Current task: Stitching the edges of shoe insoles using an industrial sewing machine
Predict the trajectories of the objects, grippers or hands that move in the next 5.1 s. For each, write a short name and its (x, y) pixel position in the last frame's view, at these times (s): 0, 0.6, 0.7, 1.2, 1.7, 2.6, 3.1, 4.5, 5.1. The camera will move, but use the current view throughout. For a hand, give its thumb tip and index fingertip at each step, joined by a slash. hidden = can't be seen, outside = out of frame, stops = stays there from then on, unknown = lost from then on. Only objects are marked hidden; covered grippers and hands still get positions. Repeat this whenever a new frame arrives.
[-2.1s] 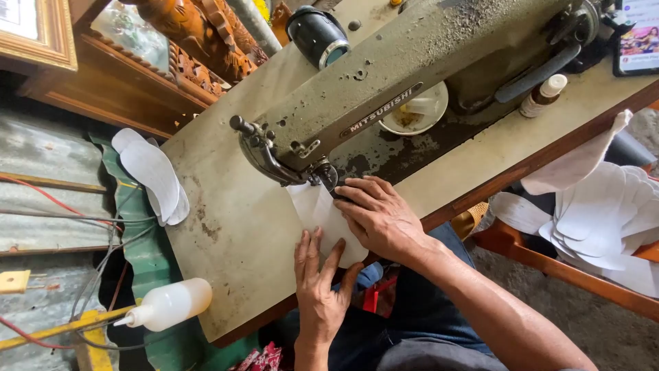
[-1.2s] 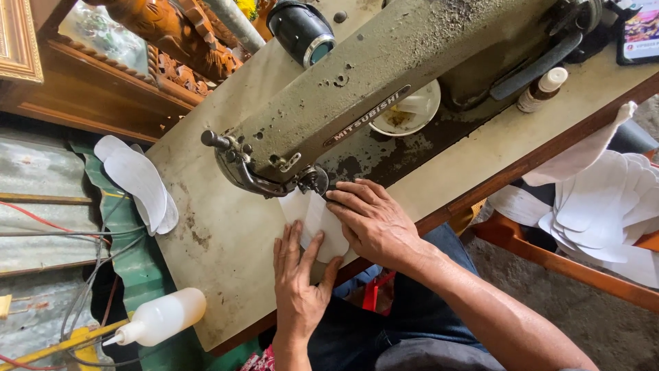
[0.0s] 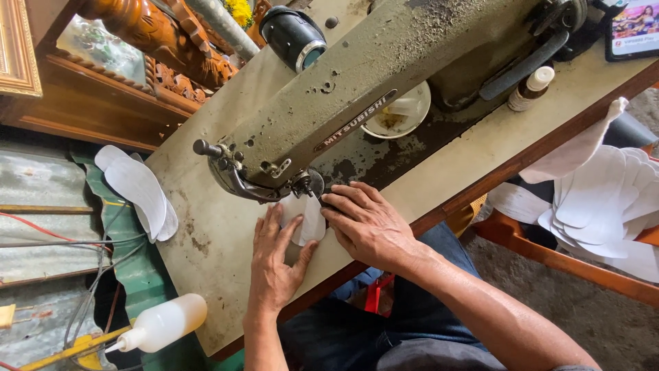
white fabric insole: (303, 211) (299, 210) (298, 210) (287, 208) (251, 178) (240, 207) (254, 226) (291, 241) (291, 239)
left hand: (315, 244)/(301, 217) (313, 236)/(296, 210) (311, 234)/(295, 208) (304, 226)/(289, 201) (299, 217)/(283, 197) (302, 230)/(288, 209) (304, 234)/(293, 214) (308, 296)/(291, 278) (304, 303)/(309, 296)
right hand: (331, 223)/(323, 211) (321, 234)/(317, 210) (320, 235)/(316, 209) (310, 237)/(310, 210) (302, 240)/(299, 213) (305, 234)/(300, 210) (315, 229)/(312, 207) (317, 225)/(313, 205) (320, 224)/(308, 208)

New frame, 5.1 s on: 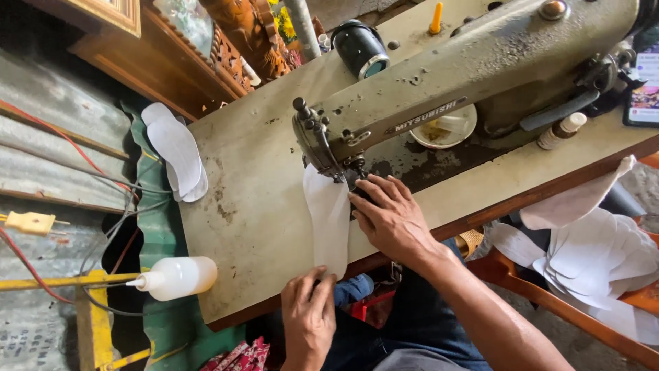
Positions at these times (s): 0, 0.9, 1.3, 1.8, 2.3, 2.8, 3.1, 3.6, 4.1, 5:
white fabric insole: (328, 220) (338, 206) (342, 203) (345, 203) (344, 200) (341, 197) (335, 192) (333, 189) (336, 188) (331, 181)
left hand: (328, 281)/(334, 276) (362, 262)/(362, 247) (364, 258)/(357, 232) (361, 250)/(349, 220) (357, 243)/(345, 213) (358, 232)/(345, 207) (358, 229)/(344, 202) (356, 217)/(339, 196) (347, 208)/(335, 186) (344, 200)/(331, 185)

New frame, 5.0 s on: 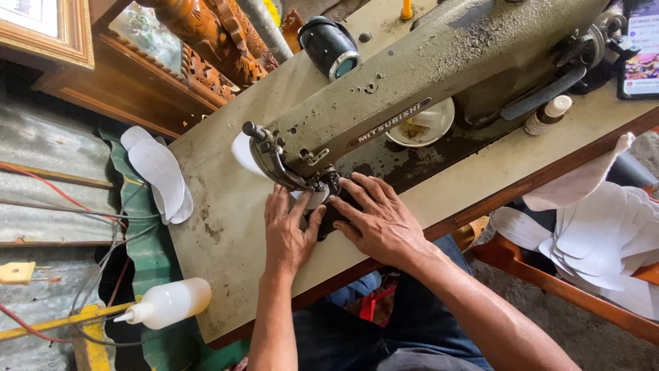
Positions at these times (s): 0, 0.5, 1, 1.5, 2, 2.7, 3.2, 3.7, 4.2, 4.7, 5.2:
white fabric insole: (307, 192) (271, 208) (306, 215) (331, 230) (338, 229) (332, 224) (326, 219) (321, 213) (317, 209) (316, 206) (313, 201)
left hand: (324, 209)/(310, 194) (329, 221)/(311, 199) (332, 242)/(317, 215) (344, 259)/(333, 230) (377, 283)/(356, 250) (363, 271)/(348, 241) (346, 263)/(336, 236) (335, 253)/(327, 226) (327, 242)/(320, 216) (326, 229)/(315, 206) (322, 220)/(310, 200)
right hand: (334, 225)/(333, 201) (336, 223)/(335, 201) (339, 221)/(335, 197) (344, 219)/(336, 197) (358, 214)/(341, 197) (362, 213)/(343, 200) (363, 218)/(344, 203) (355, 215)/(343, 204) (346, 220)/(343, 205) (343, 223)/(338, 208) (336, 229)/(336, 208)

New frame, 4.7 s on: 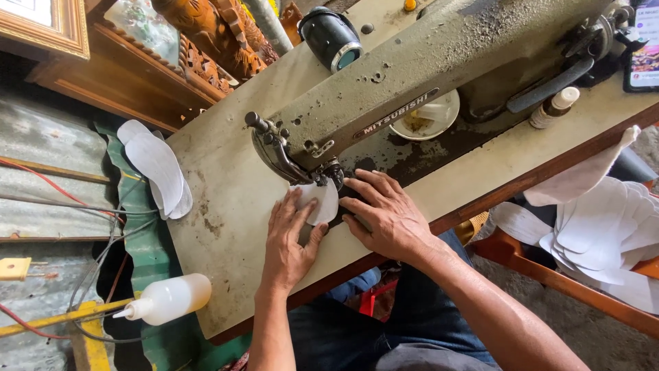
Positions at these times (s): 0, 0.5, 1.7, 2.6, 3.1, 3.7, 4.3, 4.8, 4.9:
white fabric insole: (317, 200) (315, 196) (272, 192) (319, 212) (331, 214) (333, 212) (330, 206) stops
left hand: (328, 224)/(316, 201) (324, 214)/(312, 194) (330, 217)/(314, 198) (351, 250)/(334, 220) (377, 267)/(357, 234) (360, 265)/(343, 234) (349, 252)/(338, 230) (348, 244)/(331, 218) (347, 243)/(328, 217)
right hand: (345, 217)/(340, 202) (338, 223)/(338, 202) (333, 226)/(335, 199) (346, 211)/(338, 191) (356, 208)/(344, 188) (401, 275)/(390, 250) (538, 242)/(552, 222) (553, 245)/(574, 245) (552, 247)/(573, 245)

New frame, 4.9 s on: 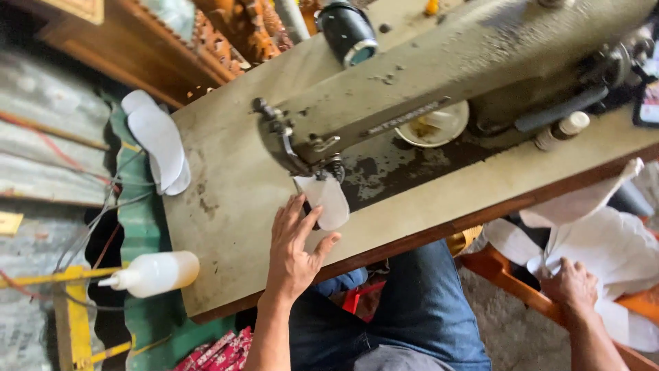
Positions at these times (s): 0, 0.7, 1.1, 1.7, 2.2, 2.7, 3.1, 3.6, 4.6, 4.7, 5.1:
white fabric insole: (323, 196) (291, 158) (288, 151) (278, 136) (271, 131) (271, 131) (271, 131) (273, 118) (141, 136) stops
white fabric insole: hidden (574, 242) (580, 241) (503, 259) (341, 256) (322, 255) (331, 242) (342, 226) (341, 230) (338, 230) (328, 231)
left hand: (337, 237)/(322, 209) (311, 211)/(300, 187) (304, 203)/(297, 179) (303, 206)/(288, 181) (302, 219)/(307, 203) (304, 232)/(301, 210) (301, 225)/(307, 202) (300, 182)/(300, 168) (272, 219)/(275, 195) (309, 235)/(307, 207) (308, 223)/(318, 199)
right hand: (538, 266)/(559, 267) (539, 259)/(581, 264) (554, 260)/(572, 275) (486, 281)/(497, 294) (372, 297)/(363, 281) (342, 306)/(327, 285) (346, 248)/(327, 233) (354, 239)/(348, 231) (364, 229)/(348, 228) (367, 228)/(345, 226) (354, 226)/(334, 223)

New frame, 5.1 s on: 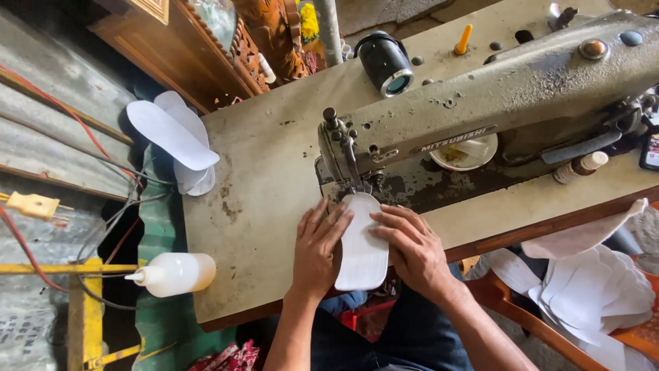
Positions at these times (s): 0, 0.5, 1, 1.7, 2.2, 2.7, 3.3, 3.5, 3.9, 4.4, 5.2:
left hand: (339, 233)/(354, 211) (340, 242)/(354, 215) (335, 244)/(355, 213) (333, 246)/(353, 212) (334, 243)/(351, 214) (335, 240)/(351, 213) (340, 238)/(353, 212) (336, 238)/(354, 210) (342, 233)/(354, 210) (342, 234)/(353, 212) (353, 243)/(352, 213)
right hand: (390, 240)/(372, 234) (434, 225)/(408, 224) outside outside outside outside outside outside outside (387, 249)/(373, 234) (382, 250)/(370, 225)

